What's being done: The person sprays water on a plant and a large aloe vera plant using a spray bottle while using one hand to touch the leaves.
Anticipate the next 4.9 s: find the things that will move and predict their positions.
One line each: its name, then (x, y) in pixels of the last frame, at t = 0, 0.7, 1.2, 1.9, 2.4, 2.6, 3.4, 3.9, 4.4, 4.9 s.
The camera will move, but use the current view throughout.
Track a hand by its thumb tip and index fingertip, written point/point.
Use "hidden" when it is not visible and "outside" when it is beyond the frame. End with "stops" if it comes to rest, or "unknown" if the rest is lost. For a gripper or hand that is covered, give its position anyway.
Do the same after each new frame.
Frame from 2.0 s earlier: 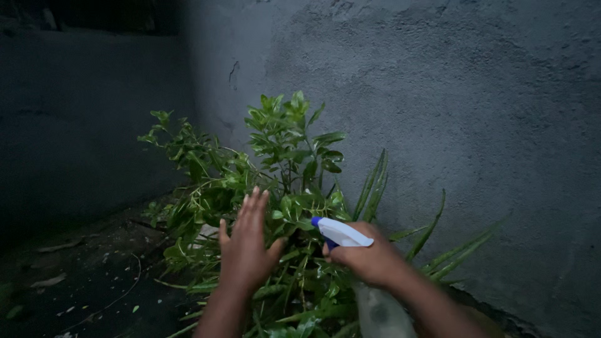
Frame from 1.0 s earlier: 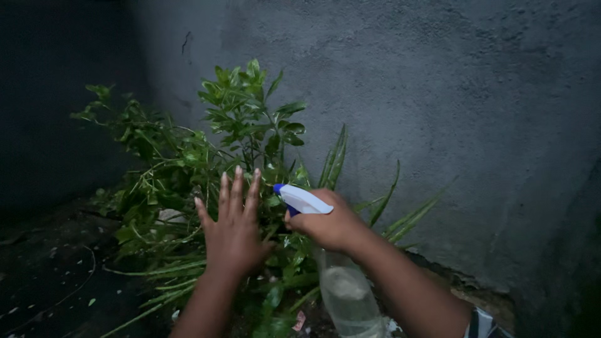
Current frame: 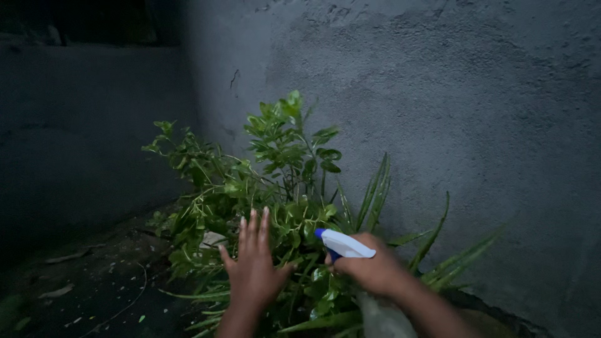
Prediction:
clear spray bottle with white and blue trigger head: (375, 300) (387, 292) (384, 290) (386, 293) (384, 297) (393, 293) (401, 288) (393, 291) (391, 291) (386, 289)
left hand: (295, 270)/(264, 211) (291, 263)/(250, 211) (291, 267)/(253, 211) (293, 268)/(253, 210) (294, 282)/(260, 209) (287, 286)/(259, 209) (298, 275)/(294, 221) (283, 224)/(294, 204) (282, 219)/(278, 192) (268, 217)/(262, 189)
right hand: (333, 266)/(331, 264) (349, 252)/(351, 255) (349, 250)/(342, 248) (347, 249)/(343, 249) (352, 269)/(339, 264) (353, 261)/(347, 258) (359, 248)/(355, 248) (369, 258)/(360, 238) (374, 269)/(349, 263) (364, 266)/(344, 258)

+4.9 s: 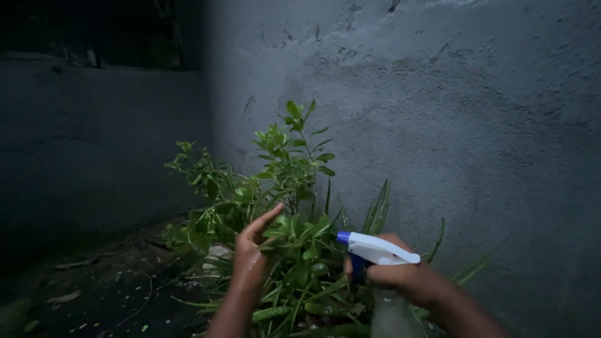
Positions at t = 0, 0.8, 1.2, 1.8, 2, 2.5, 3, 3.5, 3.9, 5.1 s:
clear spray bottle with white and blue trigger head: (389, 297) (413, 311) (414, 316) (399, 332) (404, 330) (395, 319) (397, 306) (402, 295) (396, 283) (396, 306)
left hand: (285, 229)/(280, 204) (319, 265)/(295, 224) (339, 305)/(331, 241) (339, 282)/(313, 232) (342, 280)/(310, 229) (340, 292)/(316, 232) (354, 312)/(336, 284) (349, 277)/(333, 243) (362, 239)/(321, 196) (338, 266)/(315, 222)
right hand: (371, 275)/(352, 268) (376, 284)/(369, 281) (375, 273)/(372, 272) (362, 282)/(361, 277) (363, 274)/(365, 271) (360, 270)/(359, 265) (374, 267)/(362, 257) (375, 259)/(374, 257) (376, 253)/(366, 243) (363, 254)/(359, 247)

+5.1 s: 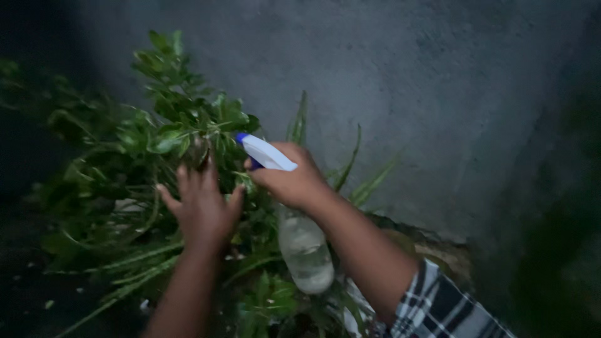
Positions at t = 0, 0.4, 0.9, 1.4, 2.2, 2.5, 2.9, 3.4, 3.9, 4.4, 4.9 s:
clear spray bottle with white and blue trigger head: (295, 219) (288, 220) (286, 218) (276, 208) (259, 181) (243, 179) (265, 190) (277, 190) (278, 183) (267, 185) (274, 186)
left hand: (242, 191)/(205, 149) (235, 202)/(222, 143) (241, 204)/(223, 145) (264, 235)/(247, 191) (264, 253)/(247, 205) (261, 252)/(245, 204) (228, 244)/(202, 179) (202, 215)/(185, 165) (208, 156)/(181, 123) (220, 179)/(189, 127) (216, 182)/(189, 132)
right hand: (255, 174)/(253, 167) (249, 172)/(249, 165) (248, 171)/(246, 159) (253, 164)/(246, 150) (247, 120)/(248, 106) (221, 180)/(229, 100) (242, 175)/(246, 130) (257, 179)/(253, 150) (258, 176)/(255, 145) (246, 183)/(242, 142) (250, 183)/(251, 137)

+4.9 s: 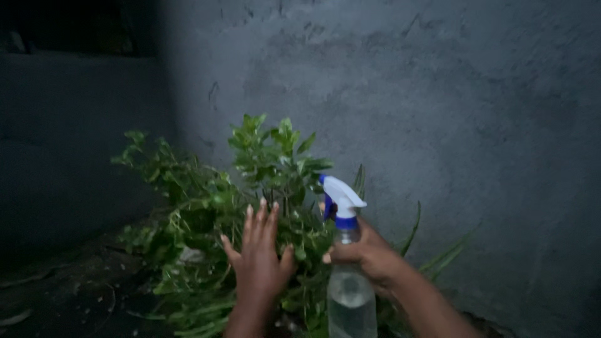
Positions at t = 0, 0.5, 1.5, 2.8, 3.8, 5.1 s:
clear spray bottle with white and blue trigger head: (348, 263) (350, 282) (344, 263) (363, 261) (368, 267) (382, 307)
left hand: (289, 250)/(273, 203) (296, 245)/(272, 204) (296, 259)/(276, 216) (294, 266)/(275, 216) (289, 254)/(262, 223) (293, 281)/(265, 225)
right hand: (329, 258)/(328, 213) (328, 262)/(322, 225) (326, 254)/(323, 210) (345, 237)/(339, 208) (348, 261)/(331, 218) (351, 288)/(335, 247)

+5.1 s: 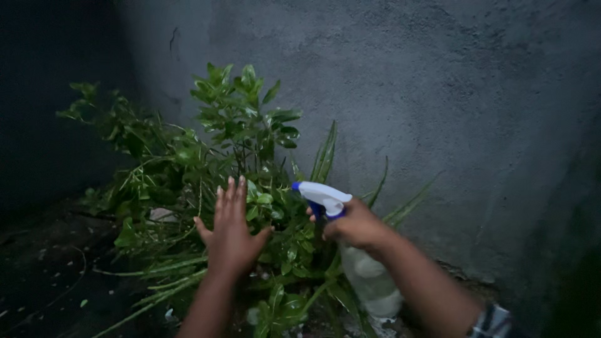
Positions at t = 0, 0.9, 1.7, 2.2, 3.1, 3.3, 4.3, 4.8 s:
clear spray bottle with white and blue trigger head: (355, 252) (354, 282) (348, 292) (359, 269) (363, 260) (369, 260) (346, 256) (347, 252)
left hand: (270, 232)/(241, 180) (271, 243)/(244, 198) (266, 245)/(232, 207) (264, 246)/(229, 209) (267, 244)/(231, 208) (265, 244)/(230, 208) (268, 267)/(235, 218) (269, 274)/(246, 228)
right hand: (326, 236)/(311, 200) (317, 243)/(317, 232) (311, 259)/(308, 244) (331, 238)/(325, 221) (337, 228)/(326, 199) (340, 230)/(324, 201) (320, 228)/(311, 208) (324, 214)/(317, 196)

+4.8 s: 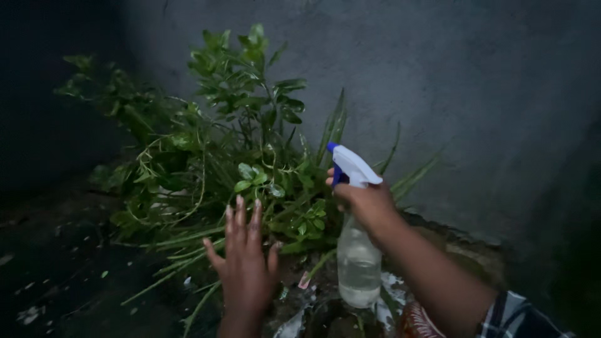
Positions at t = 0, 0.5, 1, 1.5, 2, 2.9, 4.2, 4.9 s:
clear spray bottle with white and blue trigger head: (358, 230) (400, 286) (409, 320) (403, 327) (408, 331) (404, 314) (400, 298) (398, 301)
left hand: (278, 244)/(257, 198) (311, 248)/(294, 211) (320, 269)/(310, 230) (313, 265)/(303, 226) (308, 261)/(296, 223) (322, 287)/(320, 236) (348, 253)/(340, 214) (343, 266)/(336, 223)
right hand: (336, 189)/(332, 171) (384, 239)/(380, 220) (380, 273)/(379, 263) (361, 279)/(360, 269) (369, 292)/(353, 276) (375, 285)/(362, 277) (388, 261)/(384, 252) (388, 266)/(376, 246)

